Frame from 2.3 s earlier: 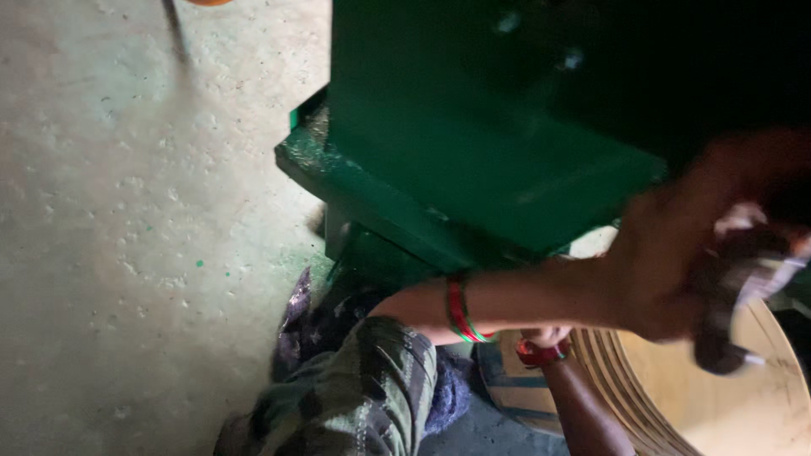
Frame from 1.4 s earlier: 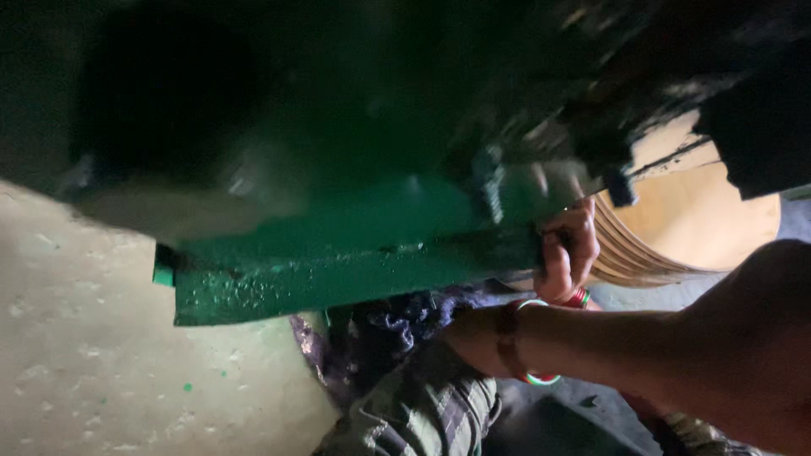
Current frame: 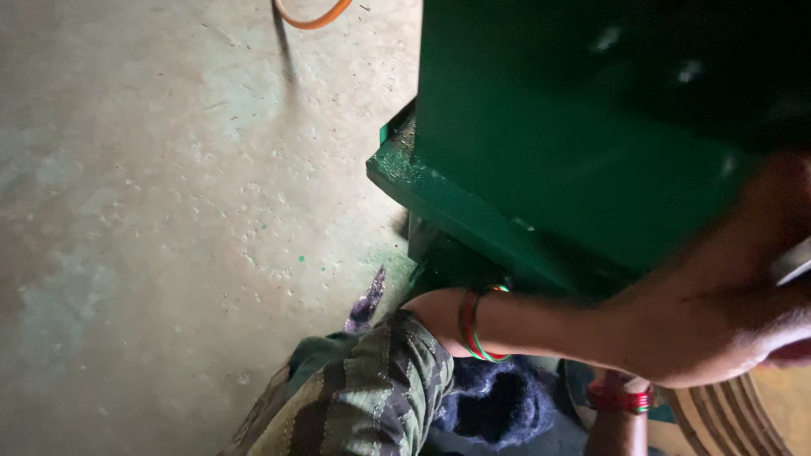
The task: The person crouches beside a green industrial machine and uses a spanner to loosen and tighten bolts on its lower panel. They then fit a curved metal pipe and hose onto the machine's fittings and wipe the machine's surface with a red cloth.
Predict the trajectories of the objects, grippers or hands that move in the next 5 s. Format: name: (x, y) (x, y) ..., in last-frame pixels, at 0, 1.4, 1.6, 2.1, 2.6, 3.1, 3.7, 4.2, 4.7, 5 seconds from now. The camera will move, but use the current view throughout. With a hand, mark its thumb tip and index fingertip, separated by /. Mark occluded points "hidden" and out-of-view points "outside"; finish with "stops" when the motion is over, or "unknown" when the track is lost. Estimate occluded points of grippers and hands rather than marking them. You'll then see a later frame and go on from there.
steel open-ended spanner: (793, 263) (602, 313) (780, 433) outside (763, 386) (753, 372) (758, 380) (763, 388) stops
left hand: outside (769, 436)/outside outside (587, 74)/(563, 34) (606, 59)/(572, 20) (623, 46)/outside unknown
right hand: (630, 317)/(644, 305) (599, 355)/(634, 316) (801, 381)/(795, 366) outside outside outside outside outside outside outside

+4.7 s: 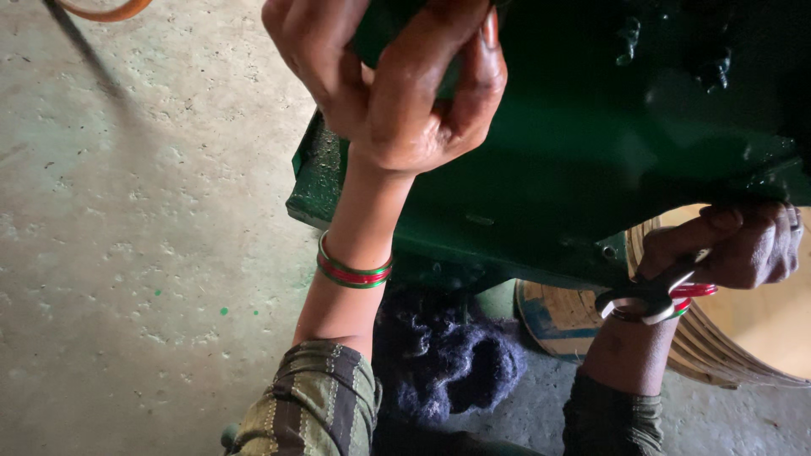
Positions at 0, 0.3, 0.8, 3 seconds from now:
left hand: (489, 18)/outside (468, 22)/outside (440, 16)/outside (492, 34)/outside

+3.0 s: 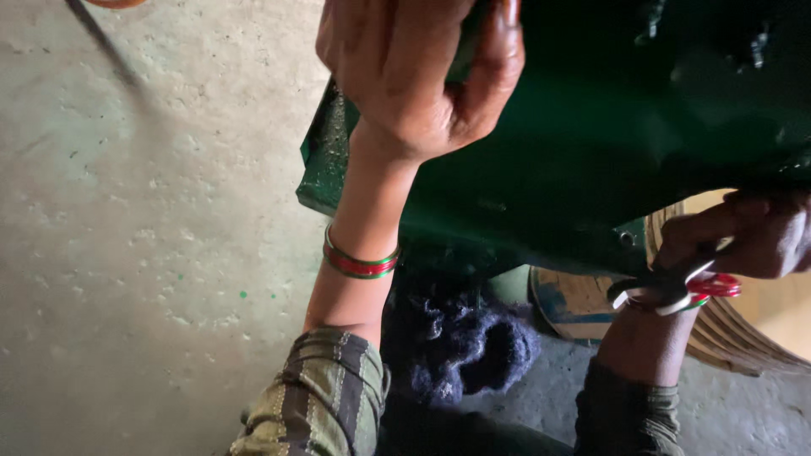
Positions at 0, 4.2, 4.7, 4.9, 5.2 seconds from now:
steel open-ended spanner: (688, 267) (575, 255) (574, 252) (570, 257) (597, 271)
right hand: (758, 194)/(736, 208) (625, 177)/(644, 211) (624, 176)/(643, 207) (632, 185)/(653, 211) (663, 193)/(677, 214)

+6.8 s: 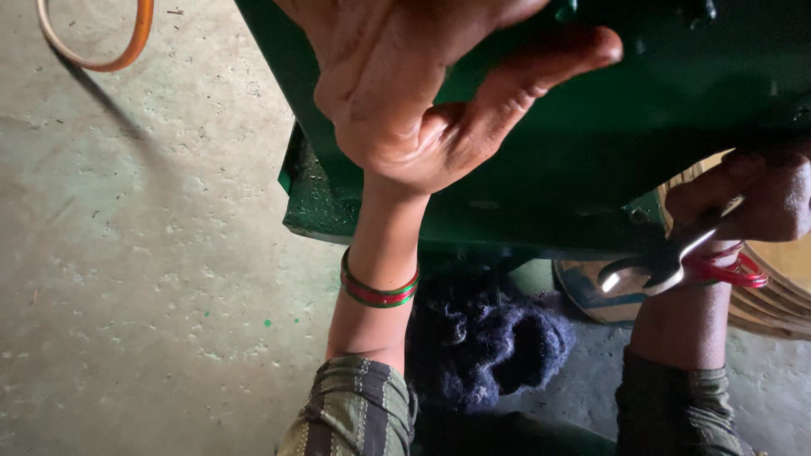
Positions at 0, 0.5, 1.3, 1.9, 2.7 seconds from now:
steel open-ended spanner: (691, 242) (698, 242) (689, 252) (666, 247) (667, 245)
left hand: (535, 45)/(510, 2) (575, 39)/(556, 14) unknown

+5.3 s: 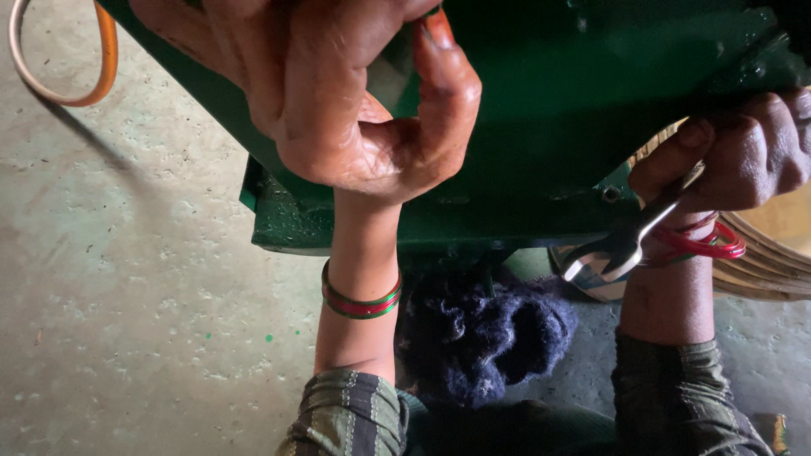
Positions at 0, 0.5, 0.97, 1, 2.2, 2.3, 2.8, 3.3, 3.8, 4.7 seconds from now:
right hand: (694, 121)/(703, 130) (698, 117)/(702, 130) (699, 110)/(707, 133) (697, 111)/(705, 132) (690, 117)/(699, 126) (690, 114)/(700, 128) (687, 116)/(699, 134) (685, 114)/(698, 136) (685, 115)/(699, 130) (700, 105)/(731, 93)

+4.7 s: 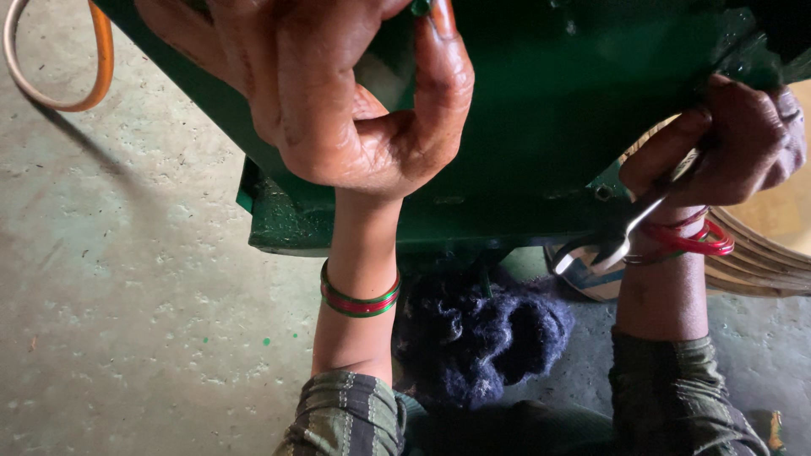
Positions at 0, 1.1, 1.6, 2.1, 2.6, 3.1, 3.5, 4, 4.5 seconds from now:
left hand: (436, 9)/outside (434, 8)/outside (427, 19)/outside (446, 16)/outside (472, 8)/outside (478, 6)/outside (480, 12)/outside (481, 10)/outside (478, 1)/outside
right hand: (699, 107)/(731, 94) (701, 108)/(709, 89) (698, 106)/(706, 87) stops

